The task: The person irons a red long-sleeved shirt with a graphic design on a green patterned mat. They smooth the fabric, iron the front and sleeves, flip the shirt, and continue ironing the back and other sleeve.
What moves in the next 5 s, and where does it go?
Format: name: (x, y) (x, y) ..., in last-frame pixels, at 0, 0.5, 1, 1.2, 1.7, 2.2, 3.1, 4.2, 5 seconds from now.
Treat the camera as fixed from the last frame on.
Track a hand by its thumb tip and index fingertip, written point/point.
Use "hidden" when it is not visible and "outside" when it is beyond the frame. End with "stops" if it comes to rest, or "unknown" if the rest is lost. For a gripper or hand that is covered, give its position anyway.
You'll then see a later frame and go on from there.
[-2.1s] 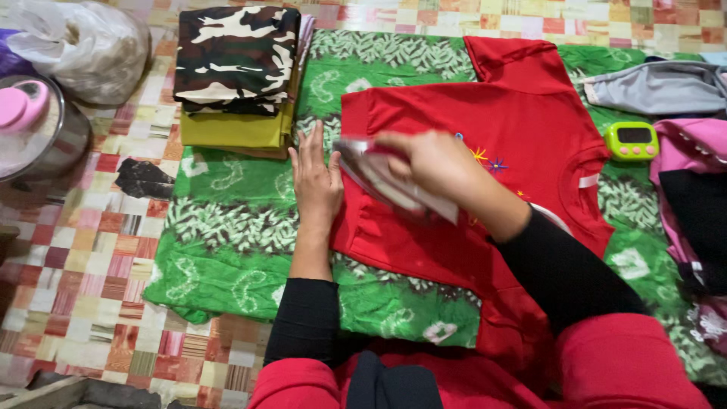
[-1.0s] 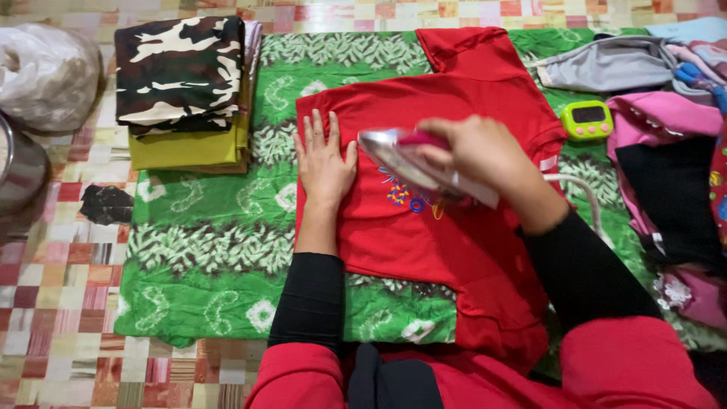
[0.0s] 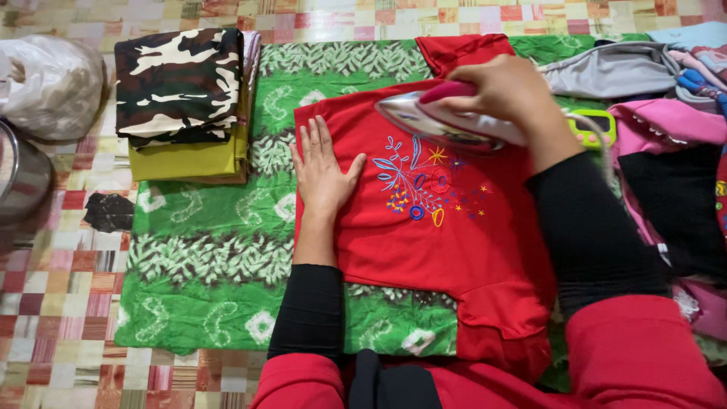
pink and white clothes iron: (445, 116) (436, 112) (487, 153) (514, 135) (508, 144) (516, 126) (414, 142) (349, 154) (427, 190)
left hand: (364, 155)/(316, 117) (355, 152)/(320, 119) (354, 151)/(319, 117) (355, 152)/(320, 119) (355, 151)/(320, 118) (357, 154)/(323, 120) (347, 152)/(325, 118) (295, 166)/(291, 140) (329, 187)/(316, 155)
right hand: (445, 109)/(455, 81) (426, 100)/(442, 76) (481, 131)/(512, 123) (513, 106)/(552, 95) (516, 115)/(526, 103) (534, 82)/(545, 80) (398, 116)/(417, 99) (335, 136)/(345, 119) (424, 182)/(426, 163)

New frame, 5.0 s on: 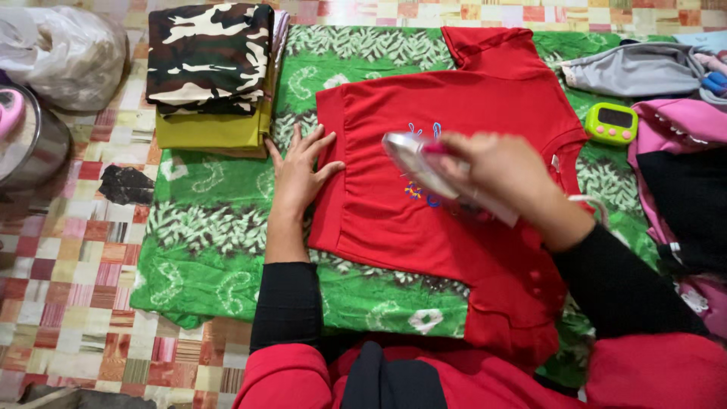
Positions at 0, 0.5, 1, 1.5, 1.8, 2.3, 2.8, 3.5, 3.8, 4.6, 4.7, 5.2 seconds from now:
pink and white clothes iron: (443, 173) (450, 162) (442, 204) (443, 128) (457, 220) (546, 238) (445, 116) (442, 221) (430, 124) (464, 209) (473, 174) (489, 187)
left hand: (344, 167)/(333, 135) (344, 164)/(339, 134) (371, 137)/(357, 107) (372, 140)/(358, 109) (370, 138)/(356, 108) (371, 139)/(362, 109) (373, 138)/(366, 114) (369, 132)/(359, 108) (370, 132)/(357, 104) (381, 140)/(356, 108) (382, 143)/(356, 110) (383, 147)/(360, 110)
right hand: (441, 164)/(444, 146) (444, 154)/(452, 133) (439, 208)/(449, 185) (436, 111)/(446, 94) (459, 227)/(455, 197) (544, 224)/(551, 199) (436, 87)/(460, 82) (442, 226)/(447, 196) (417, 106)/(436, 92) (458, 202)/(471, 185) (469, 158)/(488, 150) (483, 172)/(500, 160)

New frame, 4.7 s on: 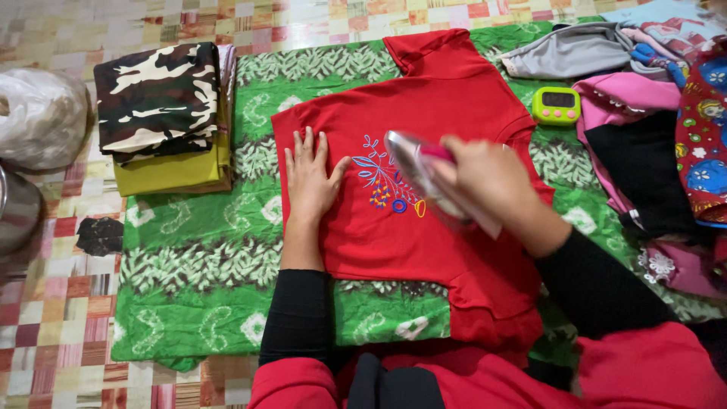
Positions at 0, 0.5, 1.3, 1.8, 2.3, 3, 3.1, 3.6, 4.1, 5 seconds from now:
pink and white clothes iron: (437, 180) (455, 189) (498, 170) (497, 196) (457, 145) (442, 240) (441, 238) (409, 136) (457, 250) (502, 233)
left hand: (349, 160)/(320, 132) (352, 164)/(323, 132) (465, 288)/(496, 280) (464, 295)/(497, 284) (464, 298)/(496, 287) (328, 170)/(319, 141) (326, 171)/(315, 145) (322, 176)/(310, 152) (318, 177)/(313, 154) (350, 191)/(316, 148)
right hand: (431, 165)/(449, 154) (446, 176)/(462, 162) (492, 150)/(506, 134) (492, 191)/(492, 164) (446, 128)/(465, 114) (447, 250)/(434, 217) (444, 254)/(431, 218) (395, 117)/(413, 104) (466, 259)/(452, 226) (496, 228)/(500, 200)

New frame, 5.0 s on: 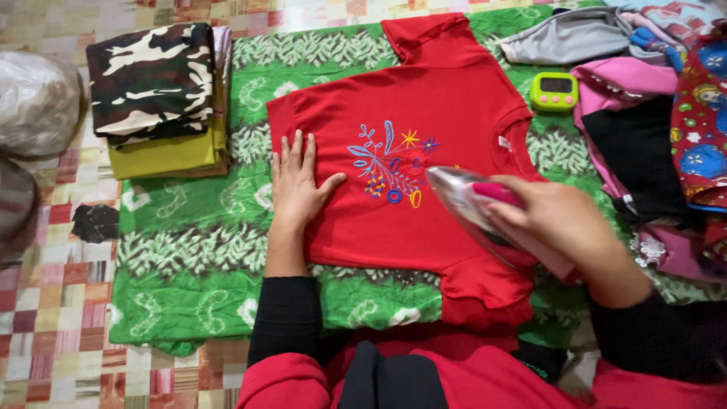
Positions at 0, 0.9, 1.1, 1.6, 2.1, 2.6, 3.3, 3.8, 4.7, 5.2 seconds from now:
pink and white clothes iron: (494, 216) (413, 122) (421, 185) (405, 162) (399, 141) (452, 224) (412, 134) (447, 235) (639, 117) (640, 165)
left hand: (343, 177)/(308, 134) (386, 189)/(345, 136) (374, 170)/(335, 131) (380, 180)/(333, 132) (378, 177)/(334, 134) (374, 176)/(336, 134) stops
right hand: (489, 211)/(492, 183) (398, 102)/(411, 87) (413, 182)/(409, 156) (397, 157)/(402, 135) (387, 125)/(392, 106) (447, 225)/(445, 192) (402, 118)/(410, 98) (442, 247)/(431, 210) (642, 143)/(698, 125) (618, 198)/(666, 175)

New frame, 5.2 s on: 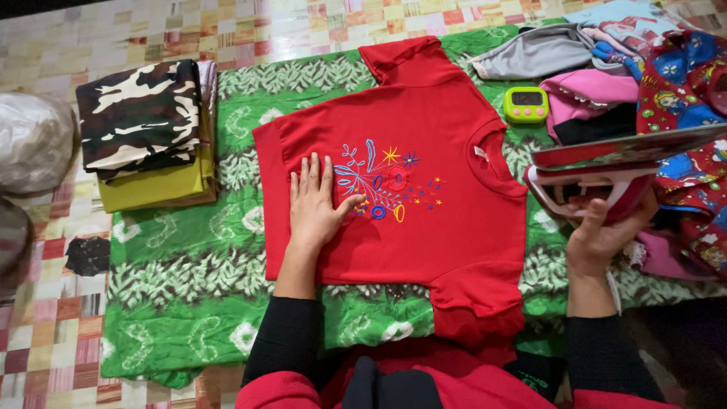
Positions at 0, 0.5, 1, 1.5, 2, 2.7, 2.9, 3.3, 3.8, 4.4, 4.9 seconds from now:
pink and white clothes iron: (613, 176) (609, 178) (594, 178) stops
red embroidered long-sleeved shirt: (395, 187) (395, 187) (395, 187) (391, 194) (398, 186) (383, 135) (384, 136) (390, 165) (380, 256) (379, 200) (362, 209)
left hand: (362, 198)/(324, 156) (360, 195)/(325, 154) (308, 239)/(304, 204) (290, 275)/(288, 260) (255, 188)/(247, 179) (296, 170)/(284, 154) (285, 162)/(275, 147) (261, 176)/(252, 158) (257, 218)/(249, 195) (237, 197)/(228, 179) (244, 197)/(217, 177)
right hand: (599, 207)/(644, 182) (607, 206)/(650, 183) (575, 236)/(581, 221) (509, 286)/(496, 275) (539, 174)/(528, 174) (450, 100)/(463, 68) (451, 98)/(458, 72) (504, 178)/(517, 162) (498, 169)/(509, 162) (467, 54)/(453, 57) (466, 225)/(479, 193)

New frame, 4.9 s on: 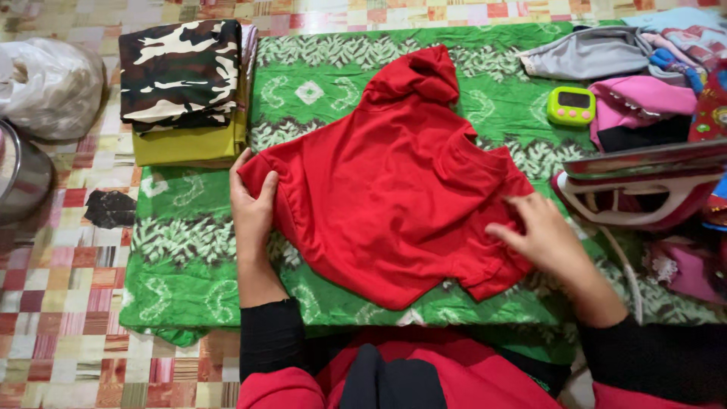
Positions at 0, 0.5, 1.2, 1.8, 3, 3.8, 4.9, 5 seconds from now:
red embroidered long-sleeved shirt: (392, 199) (394, 222) (404, 225) (307, 159) (300, 183) (343, 181) (310, 179) (310, 179)
left hand: (274, 174)/(250, 151) (247, 247)/(219, 208) (345, 114)/(341, 102) (82, 69)/(3, 42) (337, 229)/(341, 199) (337, 99)/(337, 88) (425, 183)/(413, 143) (423, 181)/(414, 143)
right hand: (493, 227)/(510, 196) (538, 247)/(542, 229) (559, 294)/(554, 255) (501, 164)/(512, 112) (532, 253)/(540, 215) (541, 248)/(550, 225) (475, 227)/(464, 200) (446, 228)/(437, 191)

